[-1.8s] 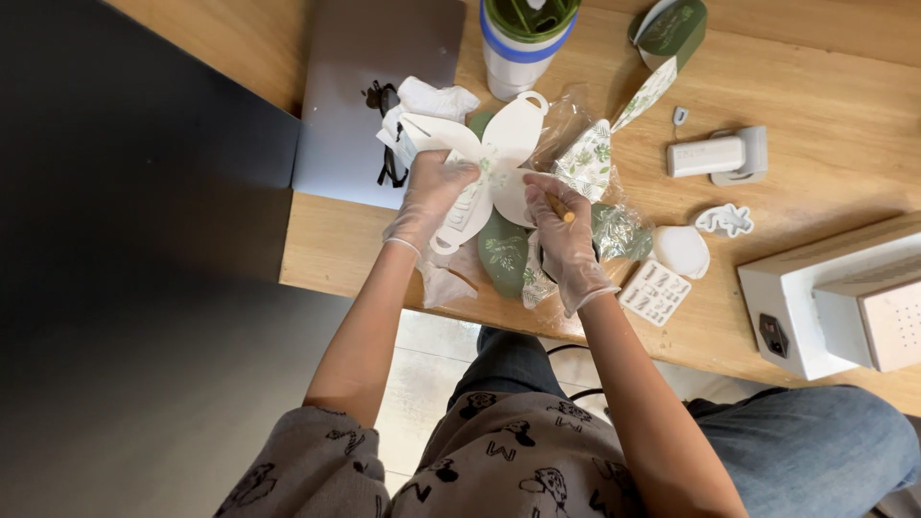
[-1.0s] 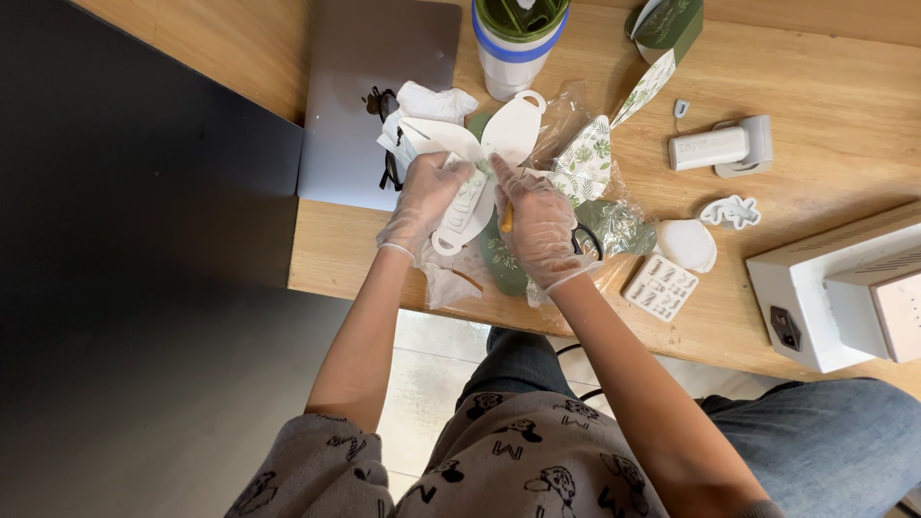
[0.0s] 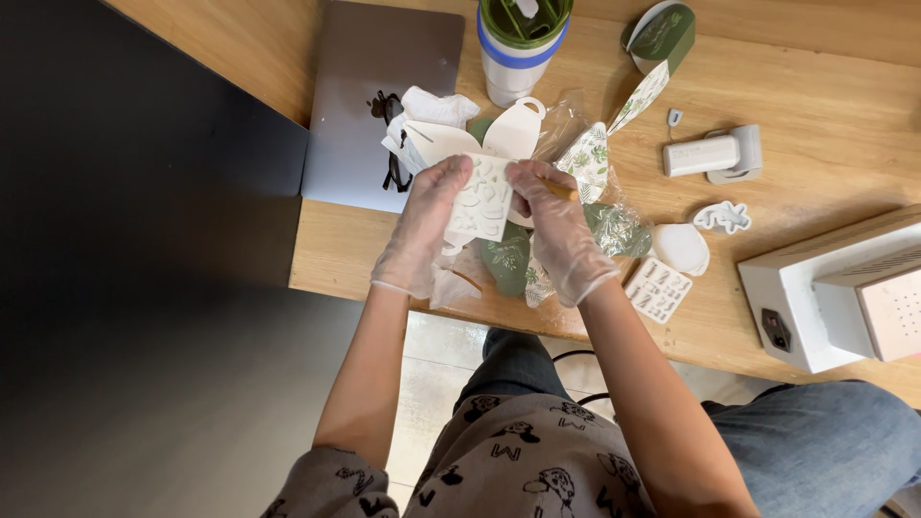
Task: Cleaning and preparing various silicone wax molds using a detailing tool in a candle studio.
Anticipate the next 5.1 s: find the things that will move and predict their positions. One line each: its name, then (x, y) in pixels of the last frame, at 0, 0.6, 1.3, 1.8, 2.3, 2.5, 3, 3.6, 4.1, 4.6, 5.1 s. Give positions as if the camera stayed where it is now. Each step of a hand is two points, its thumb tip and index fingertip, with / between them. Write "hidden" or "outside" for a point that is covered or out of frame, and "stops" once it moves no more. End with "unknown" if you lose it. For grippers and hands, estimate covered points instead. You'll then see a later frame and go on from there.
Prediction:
white square silicone leaf mold: (481, 199) (498, 215) (491, 229) (488, 233) (484, 226) (482, 220) (472, 201) (469, 201) (533, 234) (617, 279) (579, 285)
wooden-handled detailing tool: (558, 190) (588, 211) (560, 210) (554, 213) (540, 209) (532, 200) (522, 160) (514, 192) (614, 247) (689, 295) (627, 395)
left hand: (464, 160)/(475, 162) (486, 188)/(494, 174) (495, 202)/(503, 190) (481, 194)/(487, 190) (470, 179)/(479, 188) (465, 172)/(475, 181) (451, 151)/(463, 158) (431, 148)/(457, 159) (495, 172)/(529, 185) (594, 251)/(595, 207) (513, 252)/(571, 220)
right hand: (510, 172)/(500, 180) (547, 186)/(526, 199) (536, 190)/(510, 216) (495, 201)/(490, 207) (489, 176)/(490, 191) (475, 185)/(503, 172) (486, 141)/(482, 139) (470, 197)/(482, 193) (558, 223)/(552, 212) (640, 259)/(631, 268) (610, 320)/(602, 307)

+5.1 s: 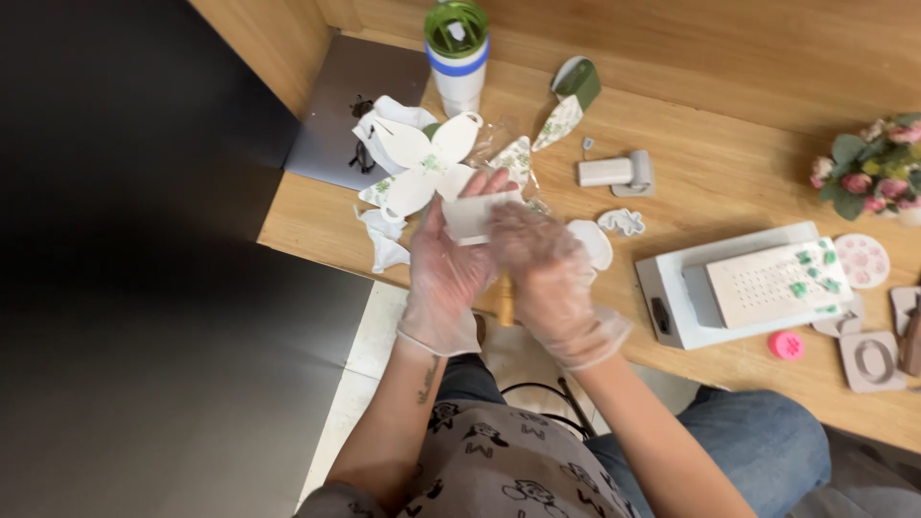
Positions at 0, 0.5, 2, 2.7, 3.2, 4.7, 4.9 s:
white square silicone leaf mold: (479, 216) (480, 236) (689, 351) (563, 212) (559, 168) (537, 162) (537, 162)
wooden-handled detailing tool: (505, 299) (516, 316) (741, 414) (798, 480) (756, 457) outside outside
left hand: (435, 194)/(481, 170) (453, 205)/(503, 179) (671, 340)/(673, 332) (552, 222)/(564, 201) (543, 176)/(555, 163) (490, 226)/(503, 220) (499, 228)/(510, 213)
right hand: (494, 235)/(488, 224) (477, 259)/(488, 253) (723, 370)/(727, 360) (768, 436)/(726, 435) (721, 454)/(712, 445) outside/(842, 16) outside

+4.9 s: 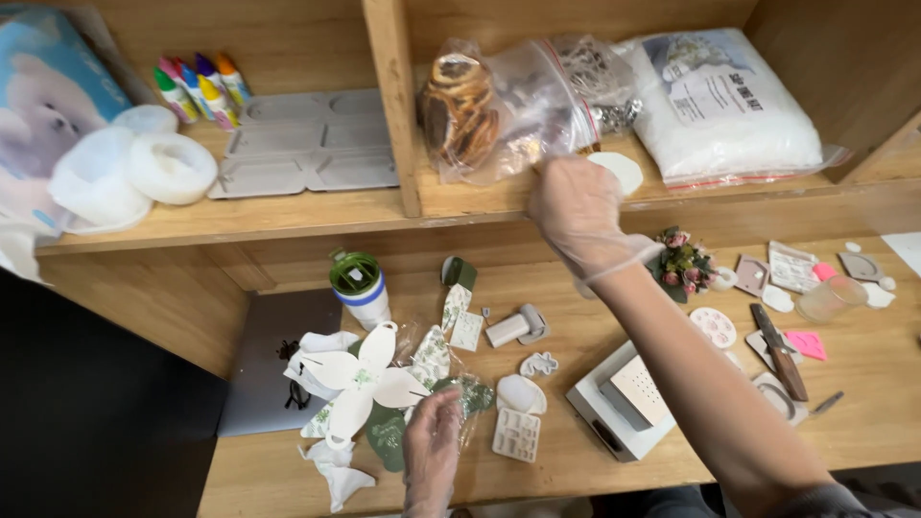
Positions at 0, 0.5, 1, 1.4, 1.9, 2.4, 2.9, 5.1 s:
wooden-handled detailing tool: (541, 168) (549, 163) (560, 156) hidden hidden hidden hidden hidden
left hand: (458, 412)/(461, 394) (473, 418)/(473, 398) (494, 400)/(497, 384) (562, 370)/(563, 357) (617, 354)/(621, 341) (587, 361)/(590, 348) (583, 365)/(586, 350) (695, 398)/(688, 378)
right hand: (547, 177)/(554, 190) (527, 167)/(524, 181) (559, 165)/(551, 157) (772, 361)/(773, 351) (877, 437)/(892, 415) (872, 460)/(883, 433) (903, 486)/(915, 458) (892, 516)/(888, 510)

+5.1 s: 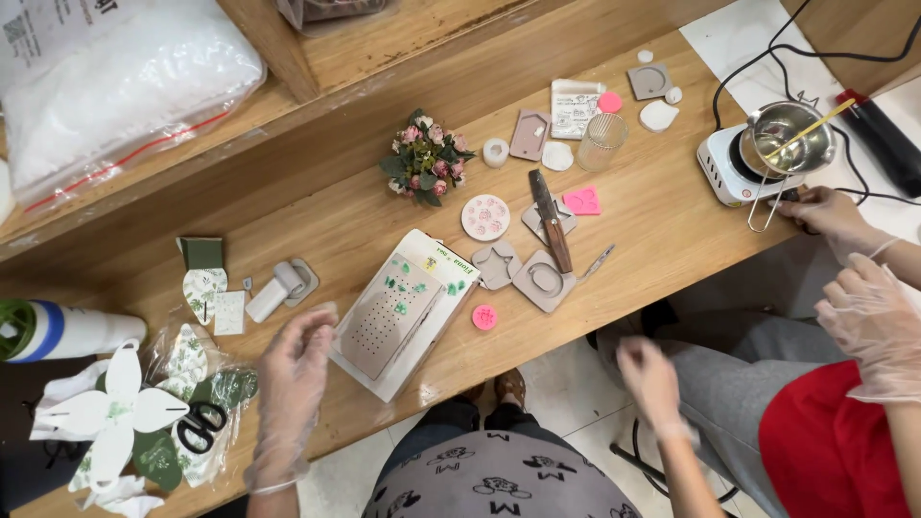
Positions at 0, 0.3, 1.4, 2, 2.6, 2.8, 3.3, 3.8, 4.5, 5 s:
wooden-handled knife: (550, 222) (545, 211) (329, 234) (341, 244) stops
white box appliance with perforated top: (399, 312) (399, 312) (399, 312) (399, 312) (387, 307) (385, 307) (377, 284) stops
gray and white cylindrical handheld device: (273, 292) (273, 292) (273, 292) (273, 292) (273, 292) (273, 292) (273, 292) (269, 274) (166, 345) (156, 389)
left hand: (331, 336)/(331, 313) (301, 367)/(300, 345) (250, 456)/(246, 437) (298, 408)/(294, 399) (307, 346)/(326, 358) (306, 345)/(324, 364) (305, 308)/(315, 307) (280, 292)/(255, 270) (203, 372)/(208, 313) (206, 410)/(198, 357)
right hand: (619, 354)/(625, 347) (552, 253)/(573, 243) (357, 230)/(336, 216) (381, 230)/(362, 218) (464, 280)/(451, 253) (464, 280)/(454, 254) (467, 285)/(457, 254) (474, 294)/(472, 262) (208, 369)/(187, 318) (203, 404)/(183, 368)

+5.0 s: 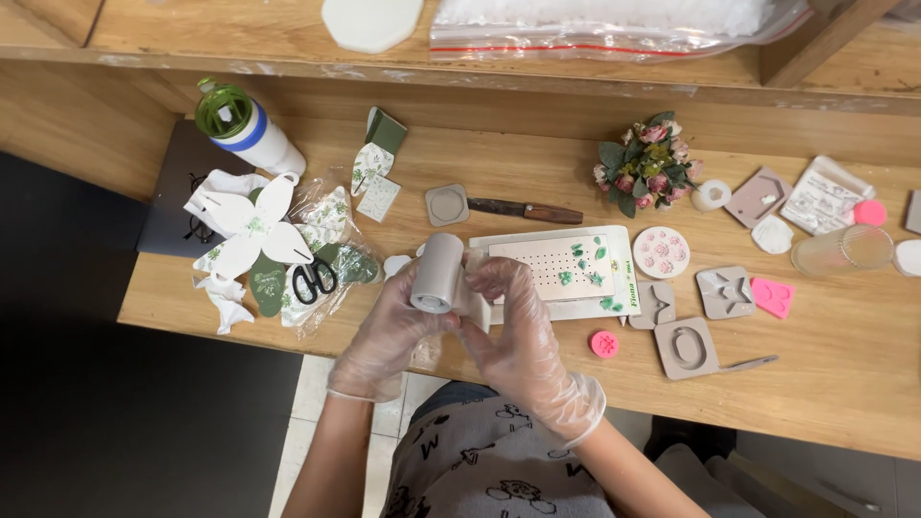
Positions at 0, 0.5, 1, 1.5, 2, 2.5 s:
gray and white cylindrical handheld device: (443, 281) (444, 182) (466, 193) (479, 213) stops
left hand: (465, 321)/(463, 267) (446, 201)/(433, 188) (463, 210)/(439, 179) (458, 294)/(443, 265) (446, 317)/(438, 287) (487, 304)/(478, 275)
right hand: (455, 312)/(475, 276) (645, 370)/(667, 348) (667, 407)/(683, 385) (632, 331)/(633, 326) (645, 321)/(655, 318) (666, 369)/(672, 368)

